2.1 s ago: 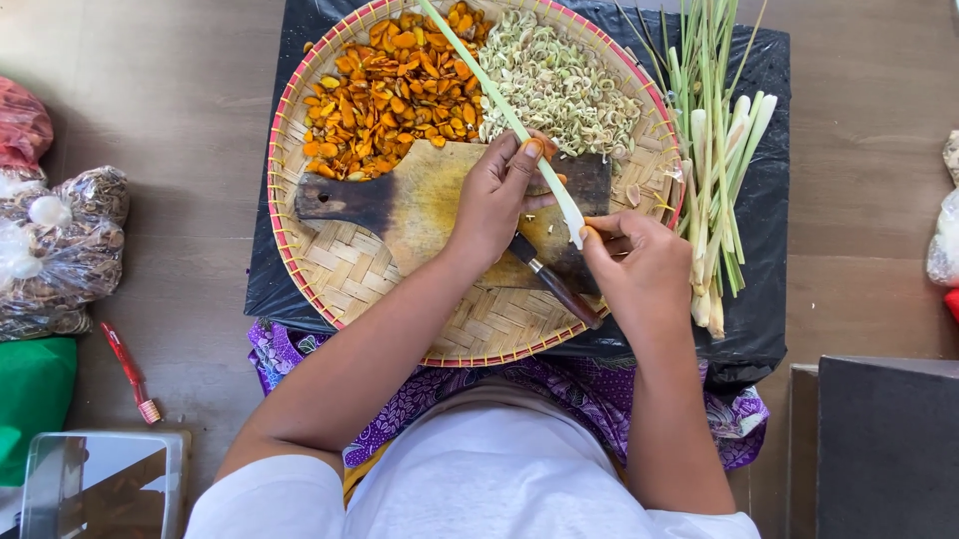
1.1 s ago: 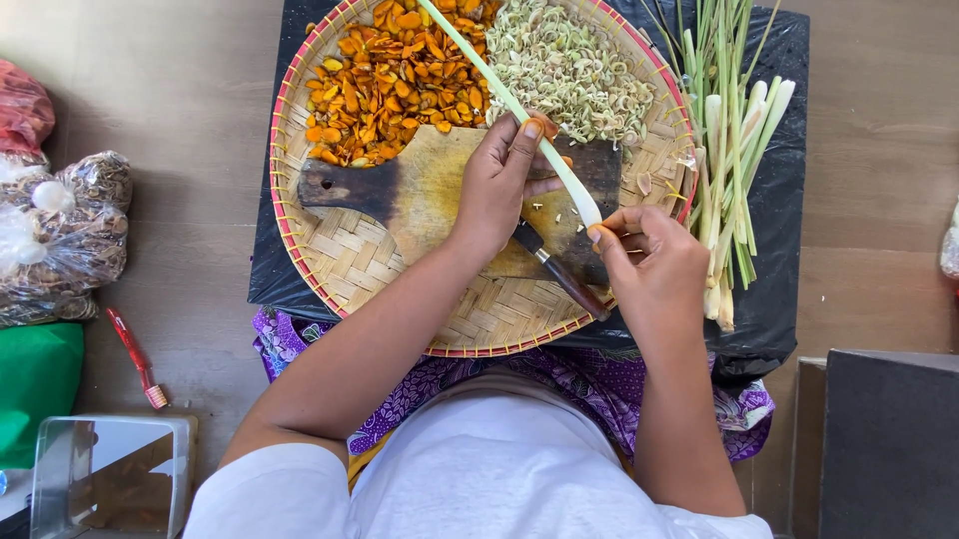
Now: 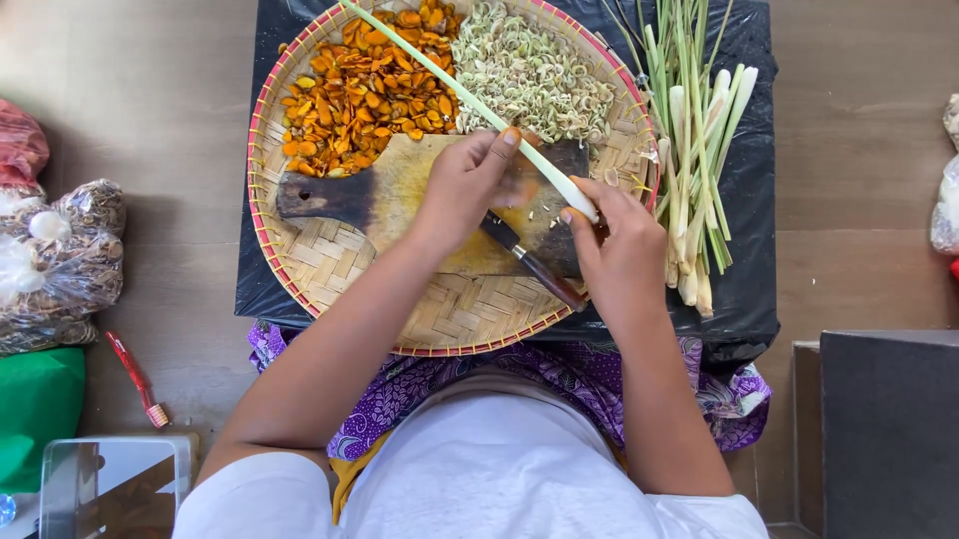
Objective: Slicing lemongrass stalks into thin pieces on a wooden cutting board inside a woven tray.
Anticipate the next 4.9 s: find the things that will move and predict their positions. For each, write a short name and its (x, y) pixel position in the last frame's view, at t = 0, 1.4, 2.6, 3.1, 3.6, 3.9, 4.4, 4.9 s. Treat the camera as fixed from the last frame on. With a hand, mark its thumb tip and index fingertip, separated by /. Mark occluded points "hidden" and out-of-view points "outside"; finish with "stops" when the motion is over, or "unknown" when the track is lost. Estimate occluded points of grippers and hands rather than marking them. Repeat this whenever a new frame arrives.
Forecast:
lemongrass stalk: (465, 96) (344, 222) (345, 229) stops
wooden-handled knife: (518, 252) (539, 212) (529, 221) (579, 264) (592, 237) (592, 256) (603, 214) (587, 171)
left hand: (509, 131)/(525, 162) (481, 168)/(484, 157) (488, 188)/(489, 171) (484, 180)/(487, 166) (488, 184)/(491, 170) (491, 186)/(492, 173) stops
right hand: (570, 212)/(577, 181) (542, 230)/(548, 207) (534, 246)/(529, 207) (596, 284)/(582, 248) (602, 254)/(593, 218) (606, 276)/(594, 239) (609, 239)/(603, 201) (602, 199)/(590, 164)

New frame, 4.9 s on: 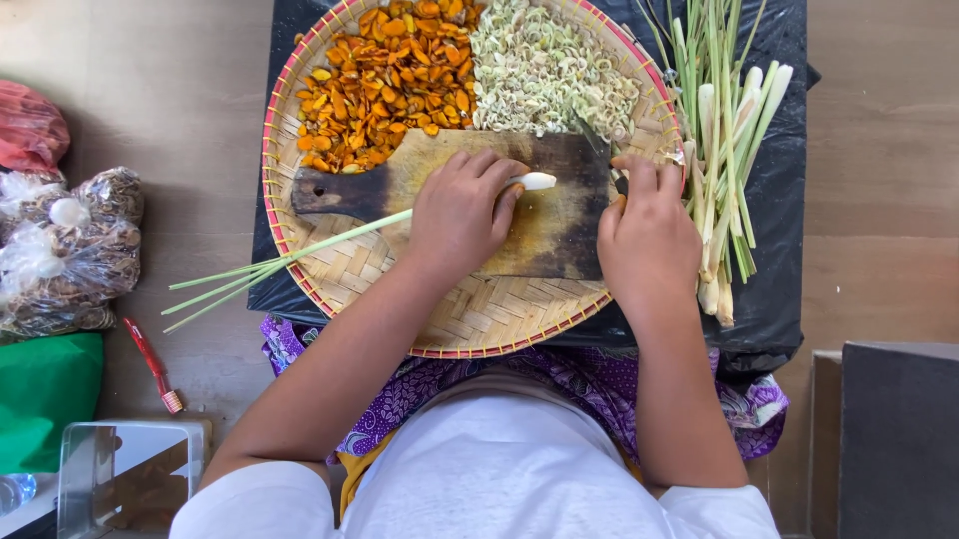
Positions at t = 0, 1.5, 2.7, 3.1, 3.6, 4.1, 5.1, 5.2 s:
lemongrass stalk: (370, 226) (367, 233) (364, 242) (351, 165) (345, 166) (337, 175) stops
wooden-handled knife: (616, 174) (601, 115) (578, 218) (570, 222) (555, 217) (537, 179) (545, 213) (544, 206)
left hand: (520, 192)/(519, 175) (519, 194)/(518, 179) (536, 192)/(539, 179) (529, 188)/(532, 180) (529, 186)/(530, 175) (529, 177)/(524, 175) (530, 167)/(525, 170) (531, 162)/(526, 165)
right hand: (630, 203)/(620, 167) (615, 144)/(609, 106) (586, 252)/(582, 191) (585, 262)/(573, 200) (569, 262)/(562, 194) (554, 219)/(548, 153) (557, 255)/(556, 187) (558, 248)/(557, 181)

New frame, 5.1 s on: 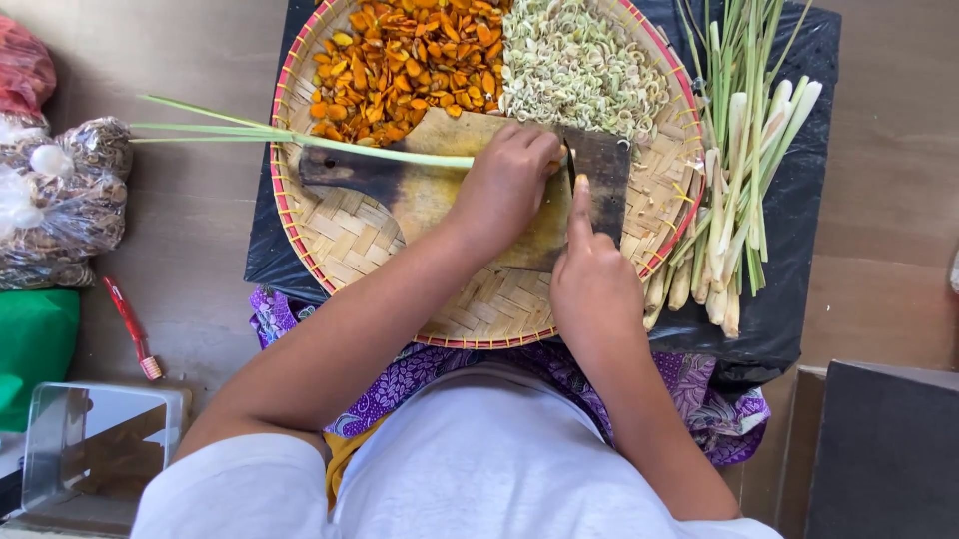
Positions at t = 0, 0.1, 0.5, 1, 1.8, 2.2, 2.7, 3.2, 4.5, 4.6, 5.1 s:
lemongrass stalk: (354, 148) (353, 146) (354, 158) (355, 162) (351, 151) (453, 81) (569, 104) (626, 97) (560, 166) (559, 167) (567, 164)
wooden-handled knife: (577, 207) (576, 199) (577, 216) (581, 216) (567, 286) (567, 286) (567, 286) (567, 286) (557, 214) stops
left hand: (554, 158)/(550, 161) (555, 153)/(552, 156) (554, 157)/(551, 152) (546, 163)/(557, 143) (541, 186)/(543, 165) (559, 258)/(571, 249) (558, 308)/(574, 295) (570, 191)/(580, 127) (493, 185)/(499, 165) (498, 182)/(502, 170) (528, 173)/(522, 170)
right hand: (577, 250)/(582, 181) (577, 244)/(584, 175) (580, 260)/(583, 193) (589, 262)/(587, 193) (572, 198)/(570, 152) (712, 187)/(710, 165) (563, 185)/(562, 161) (550, 177)/(553, 176) (566, 250)/(557, 188) (564, 251)/(557, 187) (571, 238)/(561, 178)

